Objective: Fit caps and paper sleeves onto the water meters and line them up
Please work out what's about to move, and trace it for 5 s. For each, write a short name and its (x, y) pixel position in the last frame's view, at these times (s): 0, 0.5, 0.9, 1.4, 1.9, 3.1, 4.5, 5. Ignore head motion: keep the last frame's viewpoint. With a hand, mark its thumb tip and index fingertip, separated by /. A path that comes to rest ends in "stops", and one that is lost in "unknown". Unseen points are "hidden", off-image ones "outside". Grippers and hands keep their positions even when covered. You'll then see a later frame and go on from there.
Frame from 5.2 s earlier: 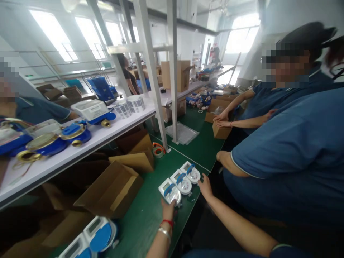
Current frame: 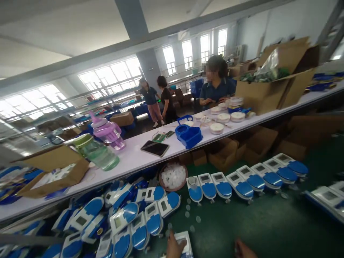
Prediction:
white water meter with blue lid: (183, 247) outside outside outside (257, 254) (256, 246) (315, 240) (315, 240)
left hand: (183, 242)/(173, 230) (210, 251)/(200, 242) outside/(249, 247) outside/(251, 255) outside/(252, 249) outside/(248, 242) outside outside
right hand: (234, 257)/(231, 254) outside outside (266, 251)/(258, 246) (263, 245)/(260, 239) outside/(257, 228) unknown

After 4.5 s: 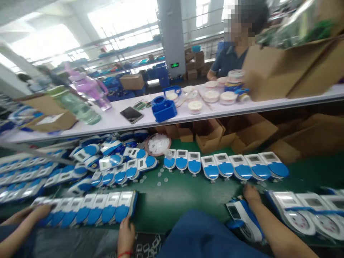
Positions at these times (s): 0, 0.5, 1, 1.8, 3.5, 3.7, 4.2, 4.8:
white water meter with blue lid: (126, 206) (128, 205) (139, 202) (187, 215) (184, 210) (182, 208) (185, 201) (208, 200)
left hand: (133, 222)/(133, 215) (130, 203)/(127, 198) (138, 196)/(132, 194) (184, 233)/(180, 210) (185, 224)/(182, 206) (184, 223)/(181, 205) (184, 219)/(180, 201) (137, 211)/(134, 202)

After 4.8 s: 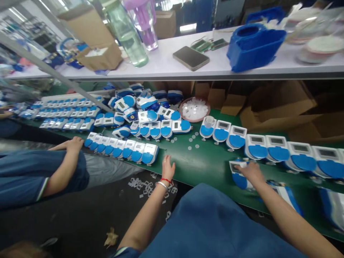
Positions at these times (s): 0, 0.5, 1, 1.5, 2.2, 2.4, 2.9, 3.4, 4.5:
white water meter with blue lid: (149, 154) (150, 153) (158, 155) (194, 171) (195, 174) (196, 174) (194, 173) (196, 165) (216, 161)
white water meter with blue lid: (138, 152) (138, 152) (138, 152) (138, 152) (138, 152) (138, 152) (138, 152) (138, 152) (149, 152)
left hand: (175, 163)/(172, 156) (152, 148)/(152, 142) (160, 150)/(155, 147) (188, 176)/(190, 164) (192, 183)/(191, 168) (194, 183)/(192, 168) (192, 182)/(191, 167) (193, 172)/(190, 159) (151, 146)/(144, 143)
right hand: (236, 166)/(248, 164) (201, 152)/(203, 144) (192, 160)/(191, 158) (205, 162)/(205, 158) (195, 168)/(197, 166) (194, 166)/(199, 165) (195, 163)/(200, 165) (197, 169)/(201, 159) (195, 149)/(194, 148)

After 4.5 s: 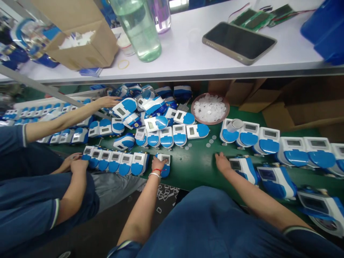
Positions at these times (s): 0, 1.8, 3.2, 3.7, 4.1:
white water meter with blue lid: (163, 165) (228, 198) (284, 214) (282, 210) (295, 216)
right hand: (219, 158)/(216, 156) (230, 190)/(230, 187) (272, 207)/(284, 202) (267, 203)/(285, 197) (259, 186)/(256, 175)

